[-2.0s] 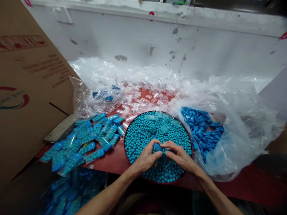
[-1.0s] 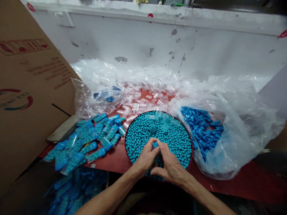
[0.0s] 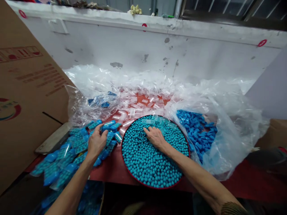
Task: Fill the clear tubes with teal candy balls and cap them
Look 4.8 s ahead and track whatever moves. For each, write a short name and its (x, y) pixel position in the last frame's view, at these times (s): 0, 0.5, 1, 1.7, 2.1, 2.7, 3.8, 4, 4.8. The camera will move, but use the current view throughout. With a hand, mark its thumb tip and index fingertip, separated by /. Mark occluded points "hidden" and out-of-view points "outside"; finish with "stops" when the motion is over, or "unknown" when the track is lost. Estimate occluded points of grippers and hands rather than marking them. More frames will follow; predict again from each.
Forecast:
clear candy tube: (149, 122) (155, 137) (154, 147) (155, 148) (154, 148) (155, 148) (155, 153) (155, 153) (156, 156)
blue plastic cap: hidden hidden hidden hidden (190, 139) (174, 143) (155, 148) (156, 150) (155, 147)
left hand: (108, 130)/(104, 124) (159, 138)/(160, 136) (159, 141)/(158, 143) (159, 145)/(158, 142) (158, 145)/(157, 142) (158, 146)/(158, 143) (157, 150)/(157, 145) (159, 154)/(159, 147) (159, 150)/(159, 146)
right hand: (149, 135)/(145, 130) (157, 138)/(154, 132) (185, 144)/(182, 143) (192, 151)/(188, 145) (195, 142)/(193, 139) (181, 139)/(178, 133) (161, 152)/(155, 151) (164, 150)/(160, 143) (152, 162)/(156, 143)

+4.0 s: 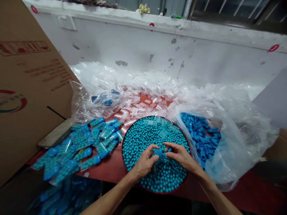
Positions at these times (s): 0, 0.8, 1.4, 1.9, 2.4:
clear candy tube: (156, 156) (157, 159) (116, 139) (109, 128) hidden
blue plastic cap: (157, 153) (156, 150) (122, 136) (115, 124) hidden
left hand: (160, 157)/(160, 150) (161, 153)/(161, 149) (123, 140)/(123, 133) (121, 139)/(122, 133) (79, 168)/(85, 160)
right hand: (165, 154)/(161, 145) (153, 165)/(158, 146) (162, 164)/(158, 152) (143, 177)/(136, 165) (146, 170)/(142, 162)

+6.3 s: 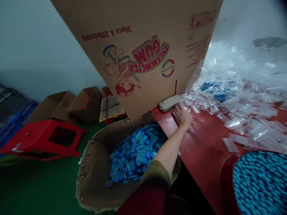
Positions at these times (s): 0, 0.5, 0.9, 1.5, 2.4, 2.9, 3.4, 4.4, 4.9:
left hand: (187, 111)/(181, 105) (221, 114)/(217, 108) unknown

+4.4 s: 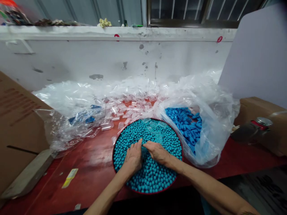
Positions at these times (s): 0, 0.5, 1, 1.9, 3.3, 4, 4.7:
clear candy tube: (144, 152) (143, 151) (146, 148) (148, 148) (148, 147) (137, 145) (136, 154)
left hand: (138, 157)/(142, 144) (144, 156)/(144, 150) (146, 155)/(145, 140) (144, 154)/(148, 144) (149, 157)/(148, 134) (137, 154)/(136, 133) (137, 165)/(134, 143)
right hand: (148, 150)/(142, 149) (157, 140)/(156, 136) (150, 149)/(150, 151) (150, 142)/(145, 141) (148, 138)/(143, 136) (145, 188)/(142, 183) (164, 130)/(161, 130)

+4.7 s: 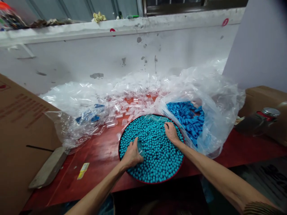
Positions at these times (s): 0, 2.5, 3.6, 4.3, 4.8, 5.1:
clear candy tube: (140, 148) hidden (148, 144) stops
right hand: (166, 125)/(164, 124) (140, 134)/(141, 134) (157, 118)/(155, 113) (185, 110)/(182, 112) (170, 120)/(167, 120) (190, 152)/(184, 148)

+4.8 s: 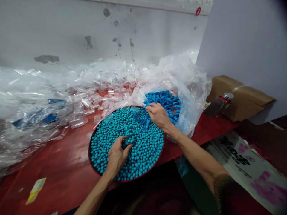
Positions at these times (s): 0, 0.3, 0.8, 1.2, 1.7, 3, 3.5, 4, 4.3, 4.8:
clear candy tube: (128, 142) (128, 142) (128, 142) (126, 143) (124, 147) (123, 152) (126, 150) (128, 155) (128, 159) (61, 176)
blue plastic cap: hidden hidden hidden hidden (139, 129) (123, 147) (127, 146) (127, 148) (126, 151) (70, 170)
left hand: (131, 144)/(126, 138) (130, 144)/(126, 140) (129, 146)/(128, 144) (126, 145)/(126, 142) (125, 148)/(127, 144) (124, 149)/(125, 144) (127, 149)/(127, 144) (127, 153)/(127, 142) (127, 154)/(128, 149) (67, 168)/(63, 162)
right hand: (148, 112)/(145, 112) (168, 141)/(163, 138) (169, 145)/(165, 144) (154, 124)/(152, 125) (139, 133)/(138, 130) (128, 149)/(124, 149) (130, 139)/(131, 131) (126, 171)/(125, 141) (123, 172)/(123, 144) (139, 139)/(136, 137)

